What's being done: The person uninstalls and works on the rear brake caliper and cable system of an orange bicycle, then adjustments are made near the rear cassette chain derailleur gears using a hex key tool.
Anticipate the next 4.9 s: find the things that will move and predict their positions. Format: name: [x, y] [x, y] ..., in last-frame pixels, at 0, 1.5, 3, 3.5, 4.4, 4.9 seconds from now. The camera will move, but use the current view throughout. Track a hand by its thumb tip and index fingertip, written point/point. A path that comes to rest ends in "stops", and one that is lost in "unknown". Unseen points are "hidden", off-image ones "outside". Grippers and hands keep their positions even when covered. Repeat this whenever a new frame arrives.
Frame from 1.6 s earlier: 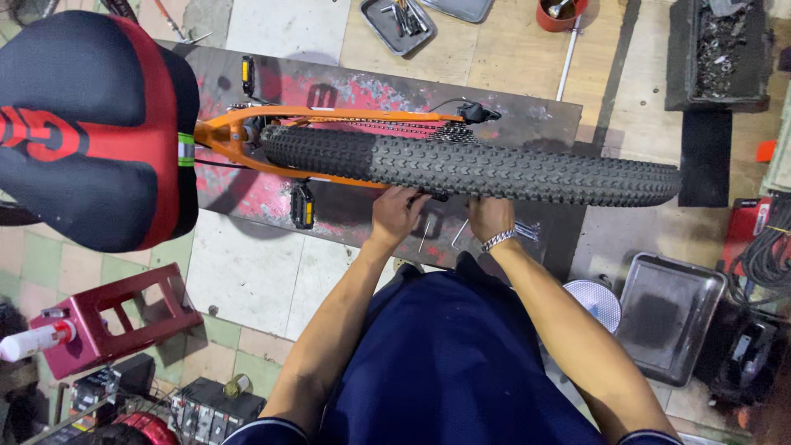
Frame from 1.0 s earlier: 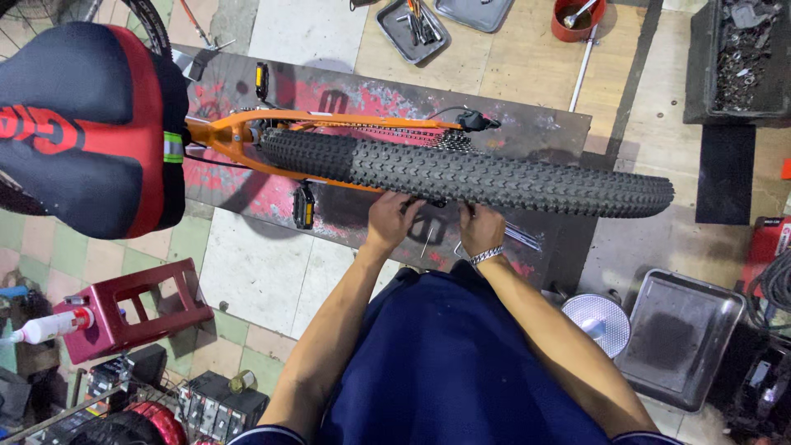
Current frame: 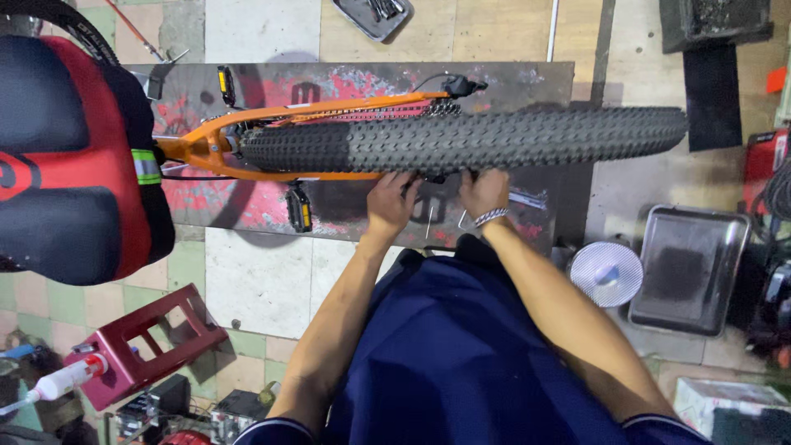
left hand: [421, 180]/[416, 172] [482, 165]/[488, 167] [457, 139]/[475, 131] [460, 130]/[468, 140] [454, 135]/[463, 133] [443, 119]/[453, 122]
right hand: [460, 167]/[469, 174] [520, 178]/[523, 168] [487, 134]/[487, 147] [488, 162]/[491, 125] [520, 158]/[513, 167] [494, 148]/[496, 145]

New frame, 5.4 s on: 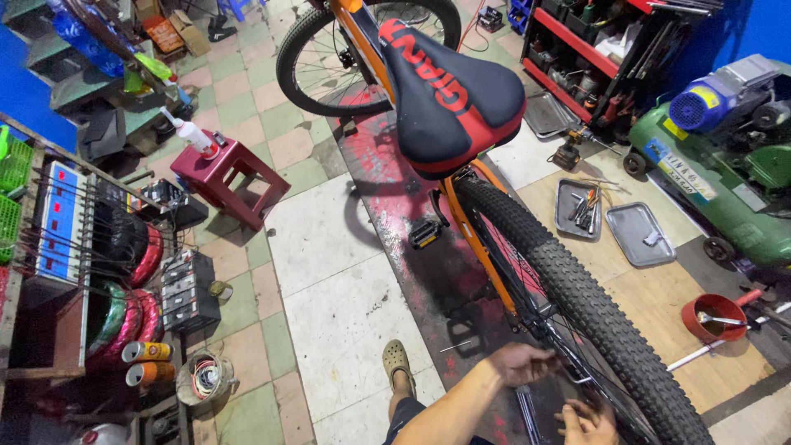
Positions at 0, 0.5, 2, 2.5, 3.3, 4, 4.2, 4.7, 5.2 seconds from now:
left hand: [564, 345]/[572, 354] [564, 343]/[571, 351] [508, 401]/[506, 412] outside outside [693, 295]/[696, 301] [654, 273]/[658, 279] [541, 181]/[525, 177] [467, 155]/[460, 151]
right hand: [566, 398]/[593, 382] [565, 398]/[594, 383] outside outside outside [761, 281]/[747, 277] [714, 244]/[704, 243] [612, 167]/[605, 170] [561, 162]/[560, 167]

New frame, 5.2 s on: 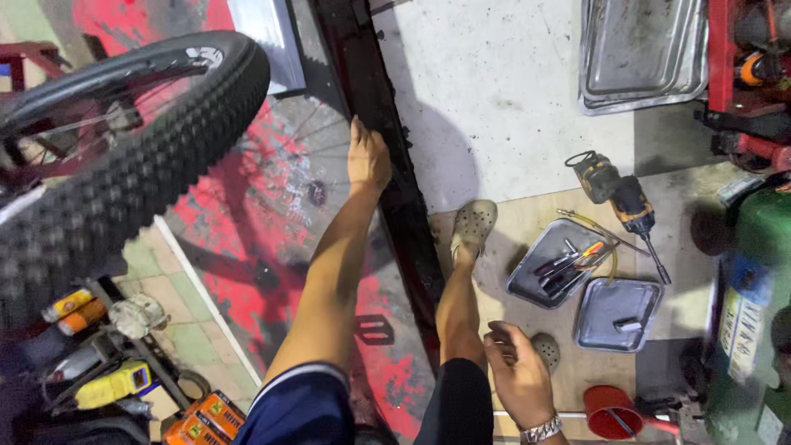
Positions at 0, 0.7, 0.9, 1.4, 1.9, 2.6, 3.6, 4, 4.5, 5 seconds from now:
left hand: [382, 142]/[371, 124] [388, 177]/[387, 158] [401, 187]/[396, 179] [531, 373]/[532, 351] outside outside outside outside outside outside
right hand: [490, 340]/[494, 326] [539, 319]/[547, 302] [530, 320]/[540, 302] outside outside outside outside outside outside outside

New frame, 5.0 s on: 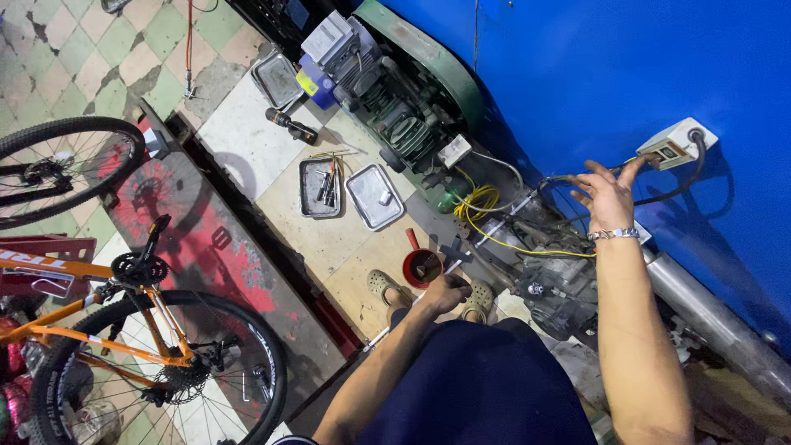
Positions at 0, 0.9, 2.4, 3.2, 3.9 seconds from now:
left hand: [475, 286]/[471, 284] [479, 290]/[477, 287] [470, 283]/[466, 280] [305, 392]/[312, 387] outside
right hand: [582, 172]/[653, 146] [582, 171]/[652, 148] [576, 167]/[645, 137] [281, 365]/[279, 354] outside

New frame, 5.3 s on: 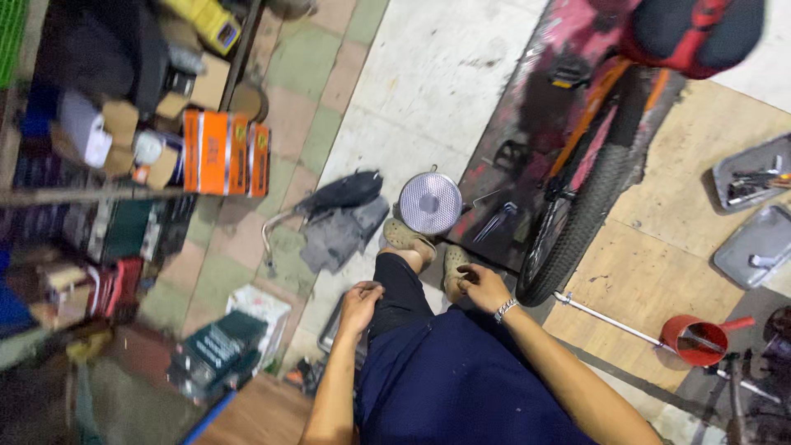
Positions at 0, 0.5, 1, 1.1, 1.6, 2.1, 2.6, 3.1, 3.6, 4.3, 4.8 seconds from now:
silver L-shaped hex key: [488, 195] [488, 195] [499, 200] [501, 201] [512, 207] [529, 225] [554, 252] [552, 249] [549, 249] [547, 256] [549, 255]
round metal stool with mesh seat: [430, 203] [430, 203] [437, 197] [439, 198] [416, 187] [440, 185] stops
left hand: [382, 285]/[382, 283] [478, 136]/[479, 137] [459, 165]/[459, 162] [463, 175]/[463, 173] [504, 216]/[515, 219] [486, 232]/[488, 229] [542, 230]/[552, 237] [548, 230]/[556, 236] [544, 233]/[556, 234] stops
right hand: [458, 279]/[457, 266] [486, 208]/[491, 201] [450, 203]/[451, 210] [449, 205]/[456, 210] [451, 169]/[456, 168] [469, 212]/[480, 215] [544, 247]/[549, 250] [543, 255]/[550, 259] [537, 260]/[548, 252] [559, 264]/[544, 256] [536, 256]/[550, 250]

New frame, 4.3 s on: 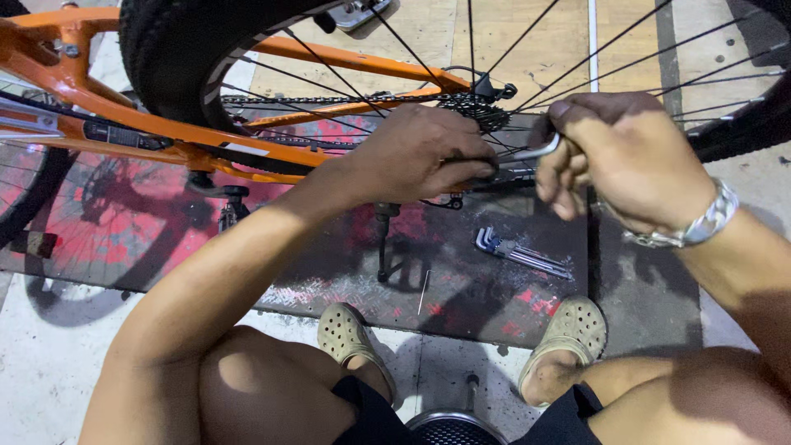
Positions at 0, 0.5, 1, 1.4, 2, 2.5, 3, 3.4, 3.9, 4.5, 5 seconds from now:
silver L-shaped hex key: [526, 153] [527, 148] [522, 150] [512, 152] [533, 151] [523, 148] [531, 142] [487, 163] [536, 137] [535, 164] [519, 178]
left hand: [484, 176]/[481, 162] [485, 167]/[483, 165] [475, 172]/[482, 158] [483, 181]/[488, 162] [476, 162]/[490, 149] [482, 171]/[481, 149] [477, 159]/[487, 149] [428, 184]/[434, 152] [438, 197]/[443, 144] stops
right hand: [552, 110]/[539, 154] [558, 166]/[523, 146] [566, 121]/[512, 144] [543, 128]/[528, 145] [565, 142]/[521, 145] [539, 107]/[532, 141] [571, 140]/[514, 137] [523, 150]/[523, 167] [599, 62]/[592, 127] [566, 132]/[571, 168] [542, 192]/[551, 191]

